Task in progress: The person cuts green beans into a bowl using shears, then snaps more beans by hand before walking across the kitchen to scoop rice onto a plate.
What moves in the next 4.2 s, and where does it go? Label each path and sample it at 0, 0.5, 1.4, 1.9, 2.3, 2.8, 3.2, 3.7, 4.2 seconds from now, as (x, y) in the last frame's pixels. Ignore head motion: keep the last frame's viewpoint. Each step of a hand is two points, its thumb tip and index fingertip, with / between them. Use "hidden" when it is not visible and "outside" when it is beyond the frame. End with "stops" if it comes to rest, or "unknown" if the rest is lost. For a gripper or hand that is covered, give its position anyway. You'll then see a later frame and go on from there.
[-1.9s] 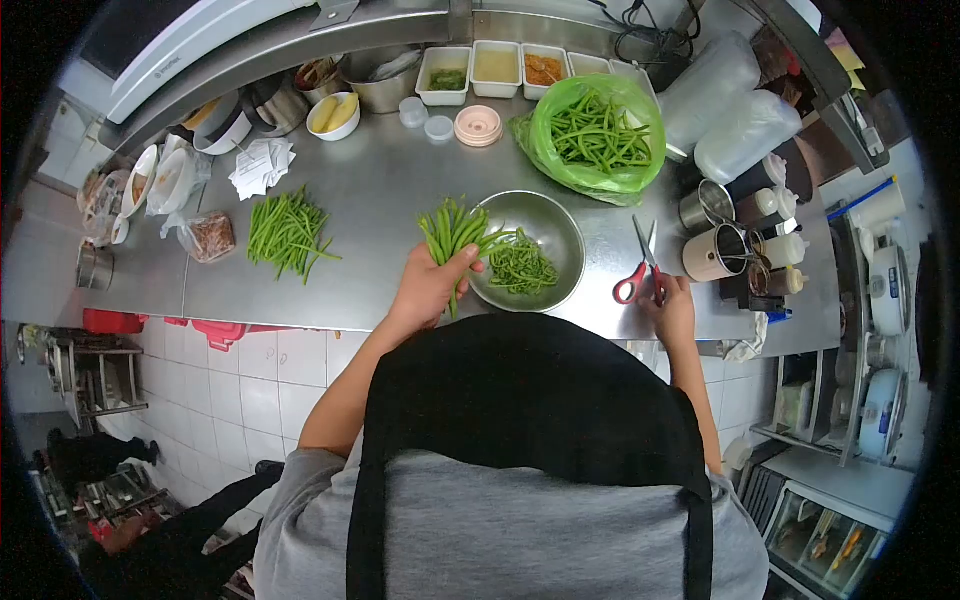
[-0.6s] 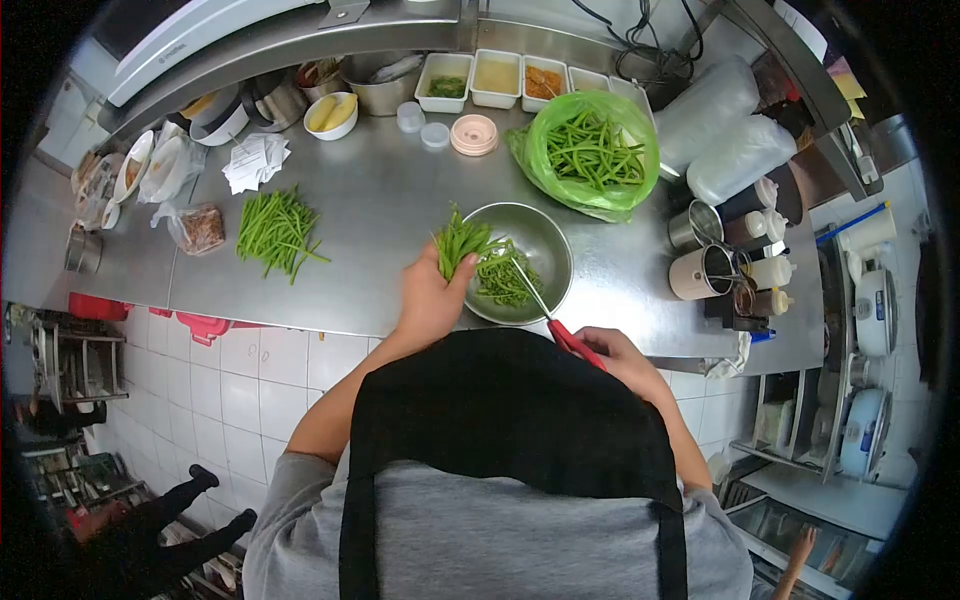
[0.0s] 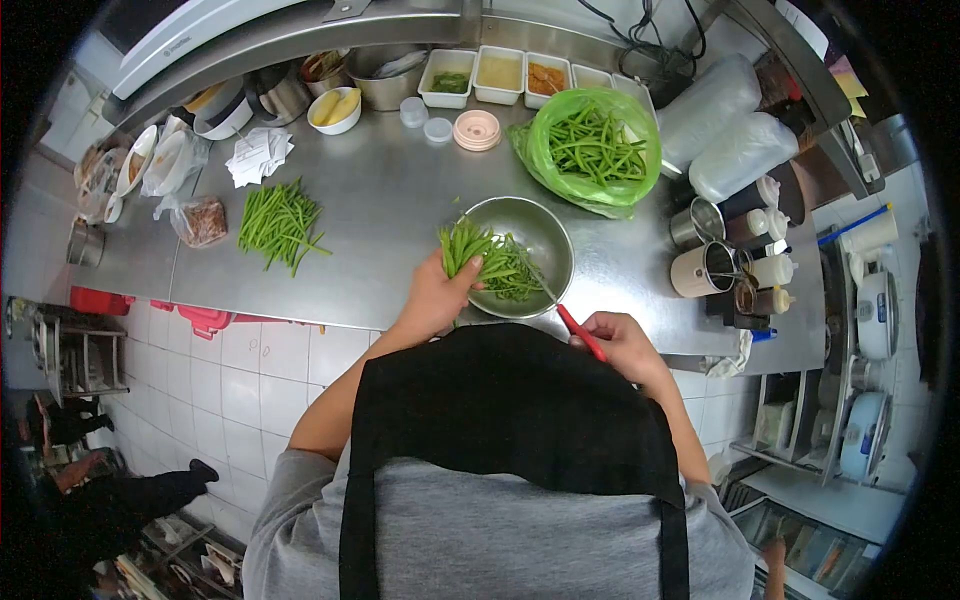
red-handled kitchen shears: (561, 309) (557, 311) (577, 312) (549, 312) (547, 310) (541, 310) (560, 314) (553, 307) (565, 310)
bunch of green beans: (462, 252) (472, 266) (472, 273) (478, 281) (475, 280) (482, 291) (482, 298) (502, 305) (498, 297)
left hand: (479, 260)/(476, 257) (492, 268)/(488, 275) (490, 274)/(486, 284) (495, 280)/(492, 296) (493, 274)/(493, 294) (499, 290)/(490, 306) (499, 298)/(492, 311) (520, 314)/(509, 325) (509, 307)/(499, 318)
right hand: (572, 342)/(581, 344) (581, 349)/(579, 343) (595, 351)/(594, 345) (573, 347)/(570, 339) (572, 346)/(567, 339) (560, 339)/(562, 340) (582, 350)/(578, 344) (574, 343)/(570, 331) (588, 343)/(585, 337)

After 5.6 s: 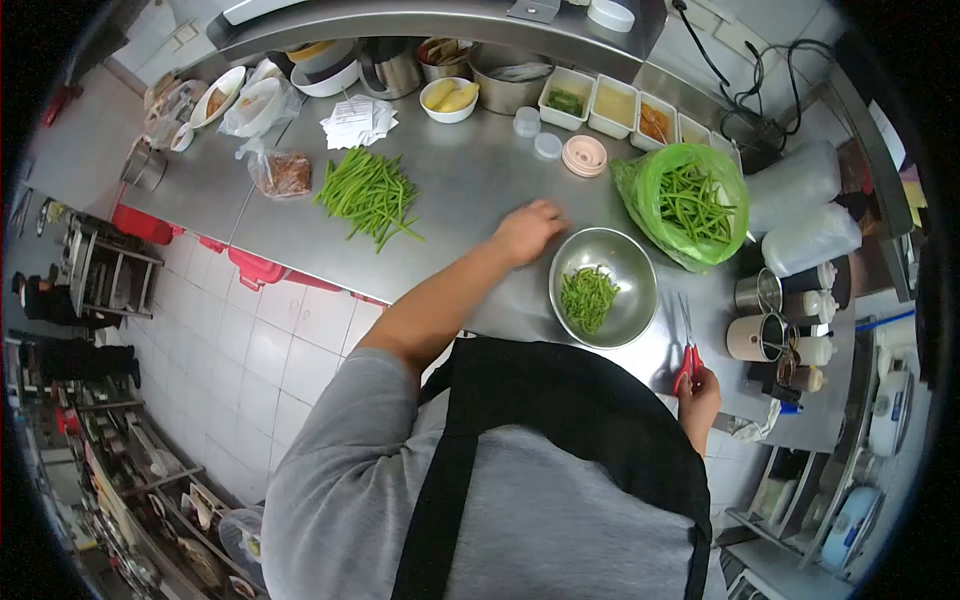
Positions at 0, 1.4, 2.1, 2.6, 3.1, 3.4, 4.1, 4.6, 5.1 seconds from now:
green plastic bag of beans: (686, 204) (713, 185) (705, 187) (681, 182) (675, 177) (670, 185) (676, 173) (679, 180) (693, 191)
handful of green beans: hidden hidden hidden hidden hidden hidden hidden (693, 151) (686, 191)
left hand: (548, 233)/(561, 223) (684, 141)/(686, 138) (663, 159)/(684, 132) (653, 153)/(674, 127) (640, 143)/(653, 113) (622, 157)/(631, 138) (641, 138)/(652, 103) (640, 135)/(643, 100) (692, 171)/(718, 132)
right hand: (686, 375)/(700, 368) (774, 169)/(771, 170) (684, 163)/(689, 152) (635, 164)/(649, 143) (632, 163)/(644, 146) (632, 172)/(642, 148) (637, 175)/(639, 160) (693, 160)/(692, 139) (693, 203)/(695, 178)

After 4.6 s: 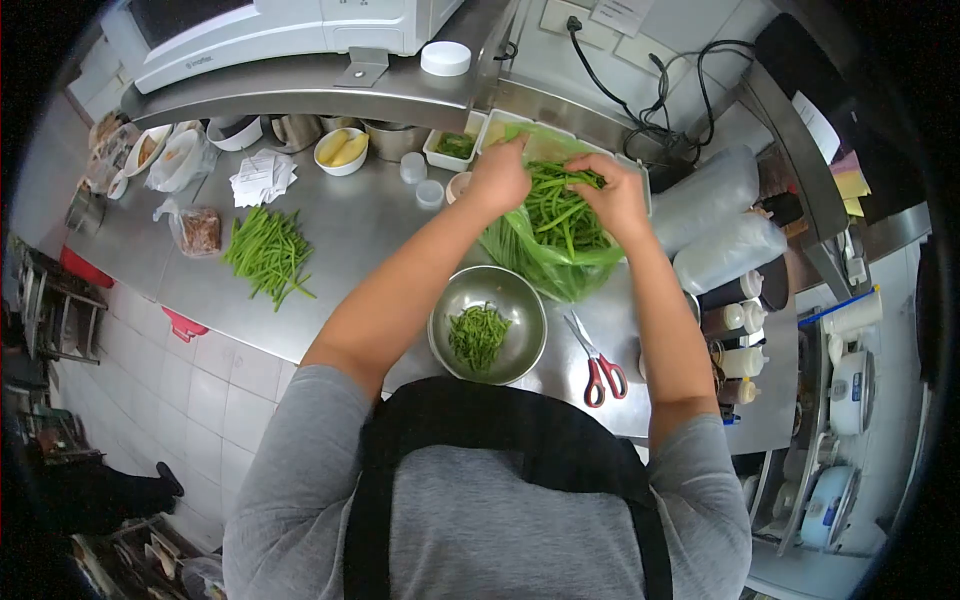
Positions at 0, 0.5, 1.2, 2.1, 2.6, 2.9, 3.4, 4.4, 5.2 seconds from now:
green plastic bag of beans: (561, 214) (565, 229) (544, 226) stops
handful of green beans: (570, 183) (567, 226) (582, 203) hidden hidden hidden hidden hidden hidden
left hand: (515, 174)/(519, 136) (561, 207)/(590, 160) (574, 228)/(581, 189) (564, 219)/(568, 186) (525, 212)/(542, 154) (321, 435)/(276, 401) outside/(358, 594) outside (177, 528)/(185, 523)
right hand: (571, 192)/(568, 171) (576, 237)/(575, 211) (604, 192)/(604, 177) (589, 180)/(600, 152) (603, 209)/(614, 199) (548, 350)/(544, 341) (305, 523)/(291, 502) unknown

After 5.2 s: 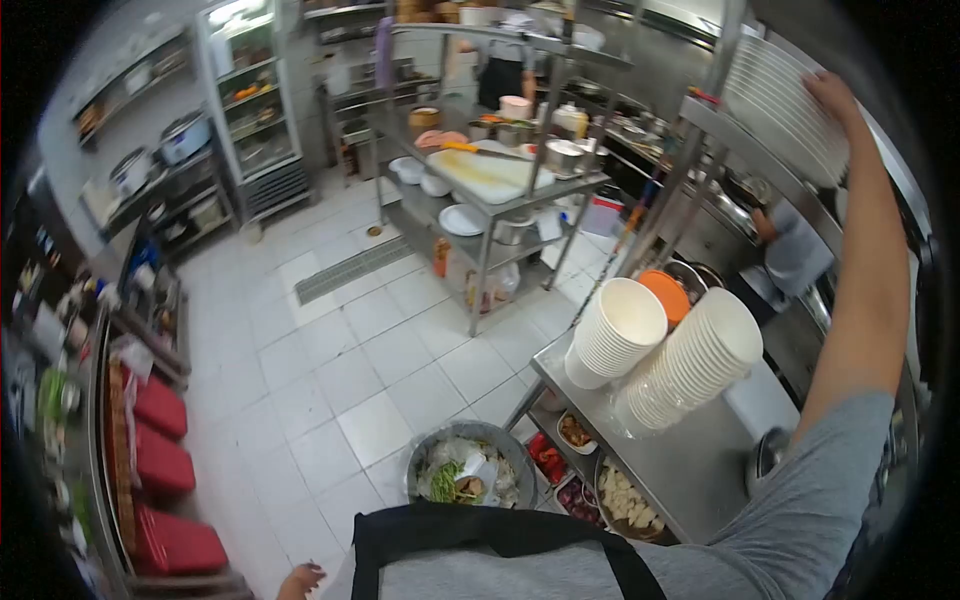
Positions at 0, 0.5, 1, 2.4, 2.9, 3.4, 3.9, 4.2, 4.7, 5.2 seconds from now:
white plate: hidden hidden hidden (150, 403) (139, 274) (125, 220) (113, 243) (113, 254) (111, 222) (111, 222)
left hand: (325, 573)/(319, 568) (334, 598)/(323, 593) unknown

